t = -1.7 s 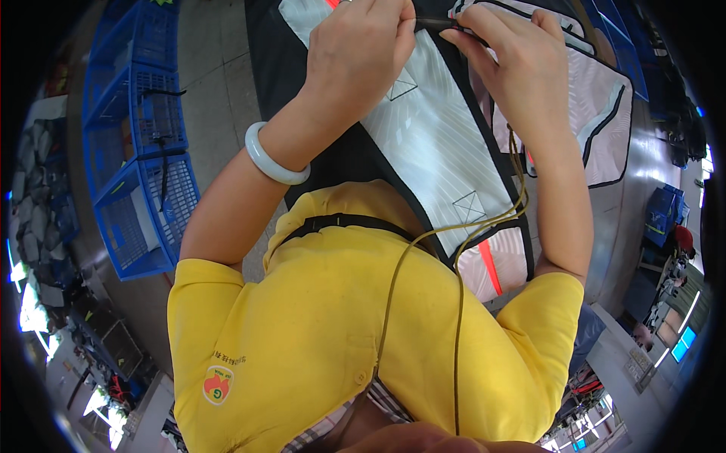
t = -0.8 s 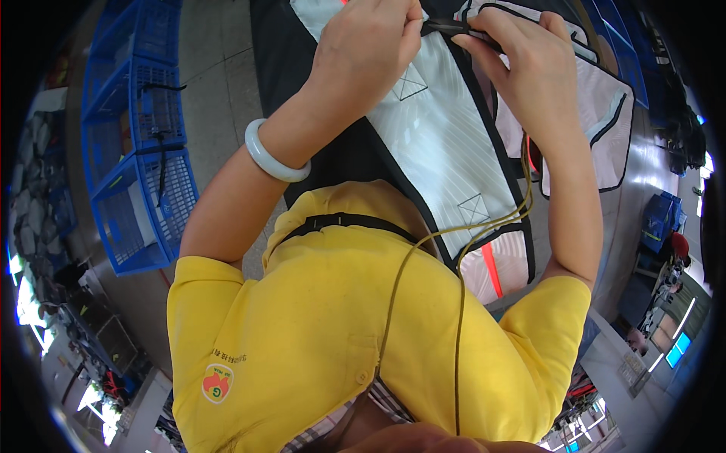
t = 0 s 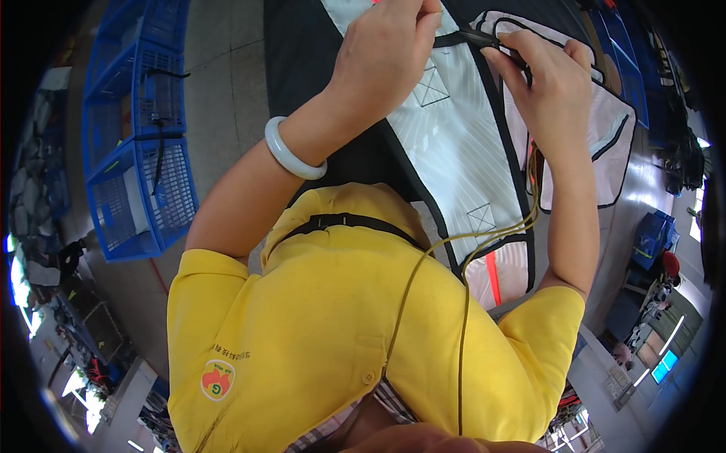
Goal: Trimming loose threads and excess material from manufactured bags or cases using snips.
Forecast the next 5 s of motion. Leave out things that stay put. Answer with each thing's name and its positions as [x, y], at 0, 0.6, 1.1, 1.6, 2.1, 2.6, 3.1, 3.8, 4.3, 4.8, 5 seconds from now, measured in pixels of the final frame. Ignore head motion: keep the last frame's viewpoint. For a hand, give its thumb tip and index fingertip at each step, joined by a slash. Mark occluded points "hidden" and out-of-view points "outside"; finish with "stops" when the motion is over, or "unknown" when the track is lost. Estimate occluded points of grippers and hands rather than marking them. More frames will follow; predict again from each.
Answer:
black thread snips on a cord: [490, 42] [518, 18] [494, 46] [495, 43] [505, 52] [618, 95] [577, 220] [442, 221] hidden hidden hidden
pink and pale blue fabric bag with black trim: [449, 147] [452, 144] [453, 147] [456, 148] [453, 142] [453, 142] [483, 101] [316, 53] [347, 22] [347, 26] [326, 17]
pink and pale blue fabric bag with black trim: [599, 138] [599, 138] [599, 138] [599, 138] [599, 138] [599, 138] [599, 138] [599, 138] [594, 129] [588, 134] [622, 157]
left hand: [436, 15]/[429, 3] [473, 22]/[468, 15] [466, 16]/[460, 15] [468, 17]/[462, 18] [422, 8]/[420, 2] [409, 146]/[396, 169] [449, 86]/[455, 60] [255, 133]/[234, 129] [283, 74]/[263, 65] [320, 112]/[291, 87] [325, 108]/[299, 83]
right hand: [491, 52]/[505, 40] [525, 33]/[526, 30] [495, 62]/[513, 49] [492, 52]/[509, 46] [499, 59]/[517, 52] [604, 92]/[596, 88] [571, 212]/[551, 188] [475, 208]/[478, 206] [546, 180]/[557, 186] [598, 190]/[592, 186] [651, 203]/[648, 200]

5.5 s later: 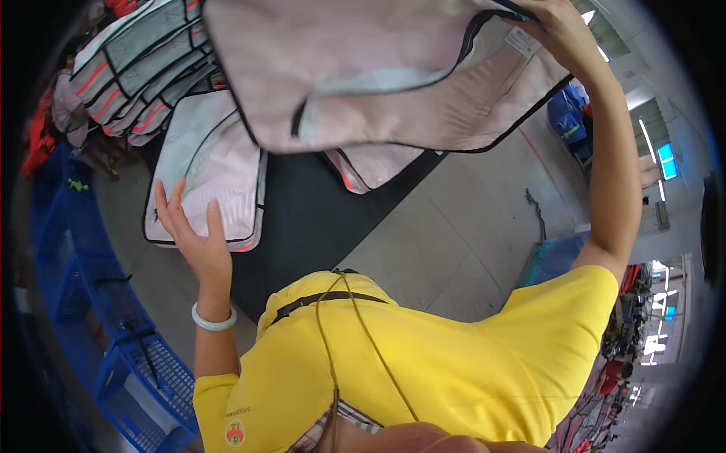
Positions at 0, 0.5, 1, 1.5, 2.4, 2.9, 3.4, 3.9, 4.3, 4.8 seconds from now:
pink and pale blue fabric bag with black trim: [391, 70] [210, 176] [278, 181] [268, 182] [314, 147] [256, 172] [222, 189] [218, 197] [235, 205] [240, 217]
left hand: [215, 201]/[190, 180] [273, 302]/[253, 305] [278, 251]/[259, 226] [278, 233]/[282, 228] [294, 242]/[289, 245] [270, 237]/[268, 240] [284, 250]/[274, 254] [288, 255]/[277, 261] [294, 258]/[281, 266] [289, 254]/[277, 263]
right hand: [521, 17]/[524, 13] outside [363, 50]/[341, 34] [401, 162]/[403, 140] [394, 184]/[402, 173] [347, 286]/[348, 286] [370, 287]/[362, 277] [368, 267]/[356, 261] [471, 224]/[457, 215] [332, 273]/[329, 270]

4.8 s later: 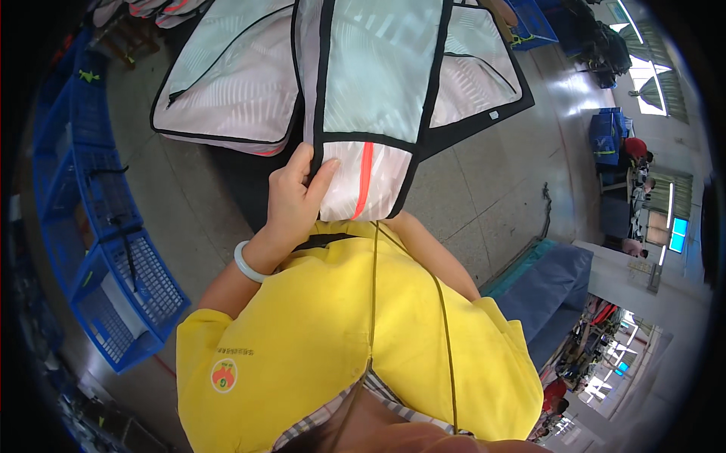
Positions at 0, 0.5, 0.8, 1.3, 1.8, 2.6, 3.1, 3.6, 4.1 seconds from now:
black thread snips on a cord: [454, 163] [453, 163] [453, 163] [486, 62] [485, 49] [509, 57] [421, 51] [428, 132] [405, 142]
pink and pale blue fabric bag with black trim: [369, 79] [383, 74] [364, 63] [388, 76] [387, 77] [392, 84] [375, 89] [389, 89] [386, 97]
left hand: [335, 162]/[316, 170] [342, 156]/[322, 164] [331, 155]/[310, 165] [347, 171]/[327, 176] [348, 174]/[328, 179] [348, 176]/[330, 182] [363, 186]/[344, 197] [360, 188]/[343, 194] [357, 135]/[355, 125]
right hand: [362, 197]/[354, 191] [381, 215]/[386, 203] [449, 167]/[446, 162] [489, 69]/[500, 60] [487, 59]/[502, 51] [500, 63]/[518, 59] [370, 64]/[405, 73] [410, 142]/[420, 124] [393, 144]/[406, 130]

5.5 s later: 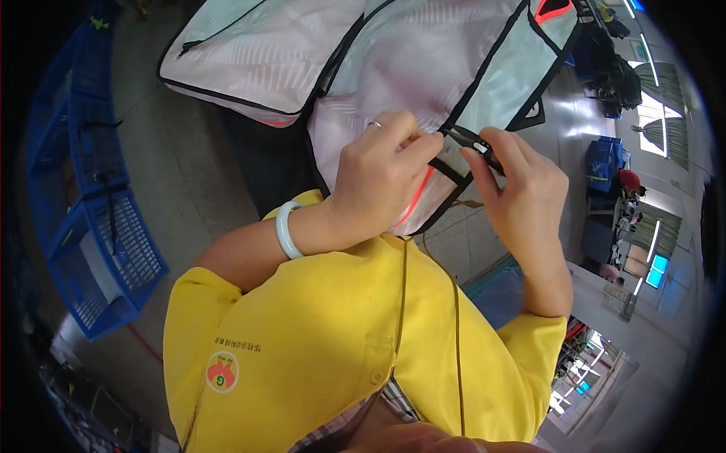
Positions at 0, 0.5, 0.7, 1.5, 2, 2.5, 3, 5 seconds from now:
black thread snips on a cord: [474, 144] [477, 142] [472, 139] [483, 137] [495, 113] [528, 106] [368, 166] [459, 99]
pink and pale blue fabric bag with black trim: [437, 96] [435, 98] [431, 97] [444, 90] [463, 62] [440, 42] [323, 34] [424, 38]
left hand: [417, 152]/[438, 140] [422, 158]/[442, 146] [422, 159]/[439, 146] [409, 137]/[417, 111] [401, 118]/[414, 96] [349, 99]/[353, 71] [215, 100]/[211, 74] [314, 55]/[321, 41]
right hand: [472, 151]/[491, 145] [479, 152]/[502, 154] [475, 150]/[497, 151] [469, 141]/[486, 126] [477, 114]/[496, 109] [500, 81]/[499, 83] [340, 164]/[330, 134] [408, 96]/[431, 48]

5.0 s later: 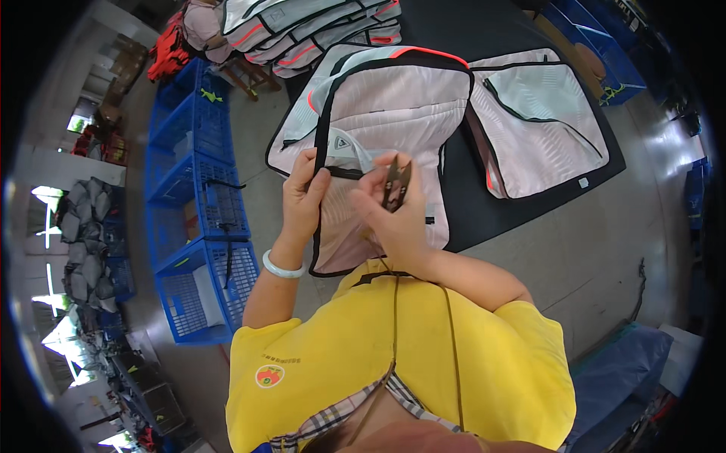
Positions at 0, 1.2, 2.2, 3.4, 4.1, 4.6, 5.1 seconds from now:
black thread snips on a cord: [395, 187] [470, 227] hidden hidden hidden hidden hidden
pink and pale blue fabric bag with black trim: [383, 147] [397, 147] [313, 165] [519, 198] [539, 194] [525, 181] [515, 186]
left hand: [329, 172]/[334, 162] [336, 219]/[343, 208] [230, 206]/[234, 196] [502, 239]/[497, 233] [534, 239]/[528, 231] [529, 261]/[524, 250] [496, 133]/[464, 111]
right hand: [350, 196]/[367, 160] [487, 208]/[478, 216] [403, 145]/[391, 151] [548, 151]/[537, 163] [582, 230]/[567, 216] [575, 245]/[563, 223] [565, 242]/[555, 232]

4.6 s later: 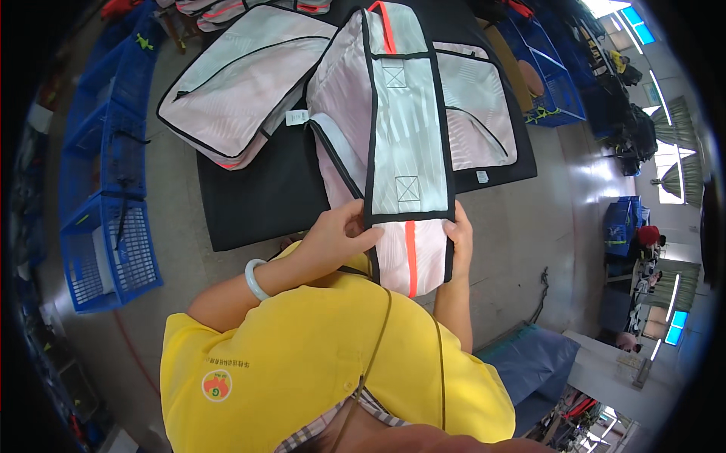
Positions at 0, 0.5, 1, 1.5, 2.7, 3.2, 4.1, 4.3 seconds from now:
pink and pale blue fabric bag with black trim: [388, 142] [377, 147] [353, 174] [330, 179] [337, 169] [316, 171] [306, 179] [305, 179]
left hand: [380, 232]/[377, 220] [354, 80]/[323, 56] [315, 127]/[322, 119] [299, 153]/[301, 143] [336, 95]/[332, 82] [299, 89]/[297, 83] [298, 96]/[294, 93] [295, 93]/[291, 90]
right hand: [447, 223]/[435, 197] [433, 218]/[422, 205] [419, 128]/[415, 110] [351, 104]/[349, 98] [378, 294]/[376, 292] [457, 297]/[460, 283] [326, 108]/[340, 92] [333, 110]/[347, 97]

